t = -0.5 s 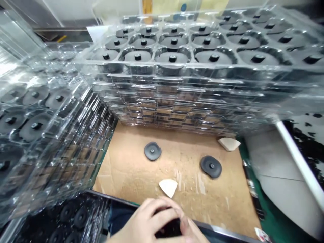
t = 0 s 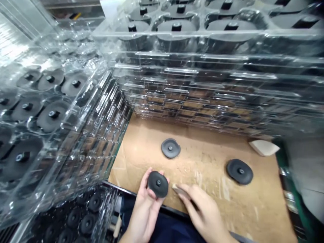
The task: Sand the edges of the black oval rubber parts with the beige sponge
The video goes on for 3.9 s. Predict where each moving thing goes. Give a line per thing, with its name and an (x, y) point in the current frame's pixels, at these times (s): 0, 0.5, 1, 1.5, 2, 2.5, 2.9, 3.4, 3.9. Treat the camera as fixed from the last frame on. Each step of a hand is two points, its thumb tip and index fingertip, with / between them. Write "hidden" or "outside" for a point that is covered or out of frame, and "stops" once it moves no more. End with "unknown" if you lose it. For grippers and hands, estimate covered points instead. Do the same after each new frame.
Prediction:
beige wedge sponge: (179, 191) (168, 205) (169, 202) (165, 191) (166, 192) (191, 196) outside outside outside
black oval rubber part: (158, 184) (159, 185) (160, 186) (160, 187) (160, 189) (176, 201) (189, 229) outside outside
left hand: (150, 188)/(152, 170) (159, 191)/(154, 173) (158, 192)/(154, 173) (159, 194)/(155, 174) (158, 192)/(154, 172) (169, 209)/(168, 179) outside/(185, 199) outside/(208, 220) outside/(219, 230)
right hand: (183, 193)/(176, 185) (172, 193)/(166, 189) (174, 194)/(167, 189) (164, 188)/(155, 182) (174, 193)/(165, 188) (206, 212)/(192, 191) outside outside outside

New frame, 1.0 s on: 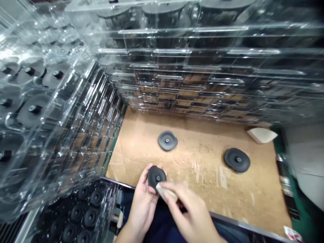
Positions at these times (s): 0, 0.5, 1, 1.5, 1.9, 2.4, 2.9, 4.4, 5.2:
beige wedge sponge: (166, 193) (161, 183) (163, 184) (187, 187) outside outside outside (210, 221) hidden
black oval rubber part: (157, 178) (157, 180) (157, 181) (172, 192) (184, 218) outside outside (202, 239) outside
left hand: (154, 185)/(151, 166) (156, 186)/(152, 167) (155, 184)/(151, 165) (165, 201)/(165, 171) (190, 237)/(181, 190) outside/(204, 209) outside/(215, 218) outside/(195, 195) unknown
right hand: (171, 185)/(164, 181) (161, 180)/(152, 175) (170, 184)/(161, 180) (202, 201)/(188, 182) outside/(184, 235) outside outside outside unknown

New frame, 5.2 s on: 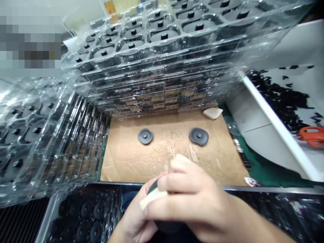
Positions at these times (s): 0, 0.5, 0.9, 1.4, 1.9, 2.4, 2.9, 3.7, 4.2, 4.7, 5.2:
beige wedge sponge: (153, 199) (177, 160) (174, 168) (163, 171) (141, 162) (179, 163) (137, 197) (178, 180) (168, 176) (194, 208) (164, 187)
black oval rubber part: (162, 193) (166, 201) (166, 197) (160, 188) (154, 180) (146, 176) (148, 181) (154, 188) (159, 190) (155, 186) (155, 183)
right hand: (171, 197)/(154, 203) (178, 158)/(169, 157) (181, 174)/(169, 166) (166, 174)/(151, 172) (162, 169)/(148, 168) (176, 168)/(168, 160) (157, 196)/(139, 196) (179, 179)/(173, 179) (170, 176)/(155, 179) (195, 202)/(183, 197) (175, 190)/(155, 181)

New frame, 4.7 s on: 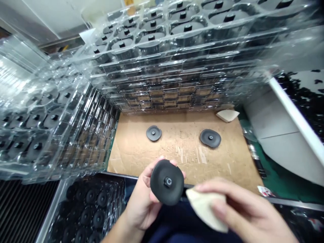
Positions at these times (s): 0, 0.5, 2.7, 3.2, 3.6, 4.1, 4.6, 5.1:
beige wedge sponge: (208, 209) (177, 185) (183, 158) (201, 178) (163, 185) (187, 167) (149, 184) (159, 175)
black oval rubber part: (167, 182) (165, 179) (181, 212) (181, 204) (171, 209) (163, 177) (163, 175) (164, 198)
left hand: (158, 199)/(162, 161) (166, 195)/(161, 160) (182, 201)/(190, 186) (186, 204)/(189, 179) (170, 198)/(170, 167) (163, 186)/(158, 156) (165, 179)/(163, 163) (172, 191)/(175, 176)
right hand: (208, 204)/(196, 196) (188, 189)/(168, 178) (190, 165)/(177, 162) (202, 186)/(186, 178) (183, 183)/(162, 184) (184, 168)/(176, 163) (171, 194)/(152, 185) (167, 180)/(153, 180)

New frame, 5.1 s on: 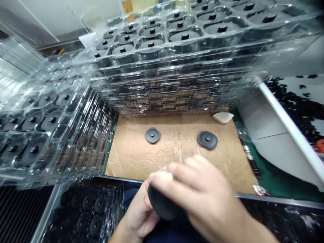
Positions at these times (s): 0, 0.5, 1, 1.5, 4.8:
beige wedge sponge: (159, 175) (175, 157) stops
black oval rubber part: (165, 199) (152, 193) (158, 198) outside hidden
left hand: (172, 192)/(175, 177) (133, 183)/(159, 172) (171, 221)/(131, 171) outside/(150, 175) unknown
right hand: (168, 181)/(154, 181) (178, 155)/(175, 150) (188, 189)/(184, 184) outside (154, 184)/(147, 163)

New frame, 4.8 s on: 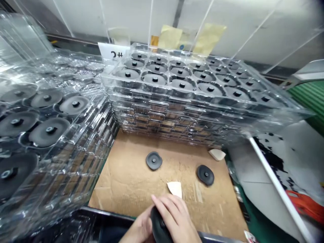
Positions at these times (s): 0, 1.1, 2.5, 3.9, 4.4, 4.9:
beige wedge sponge: (175, 189) (154, 197) (162, 184) outside outside outside
black oval rubber part: (161, 225) (146, 192) (148, 192) (187, 230) outside outside
right hand: (158, 227)/(154, 199) (158, 192)/(151, 192) (161, 185)/(154, 184) outside outside outside

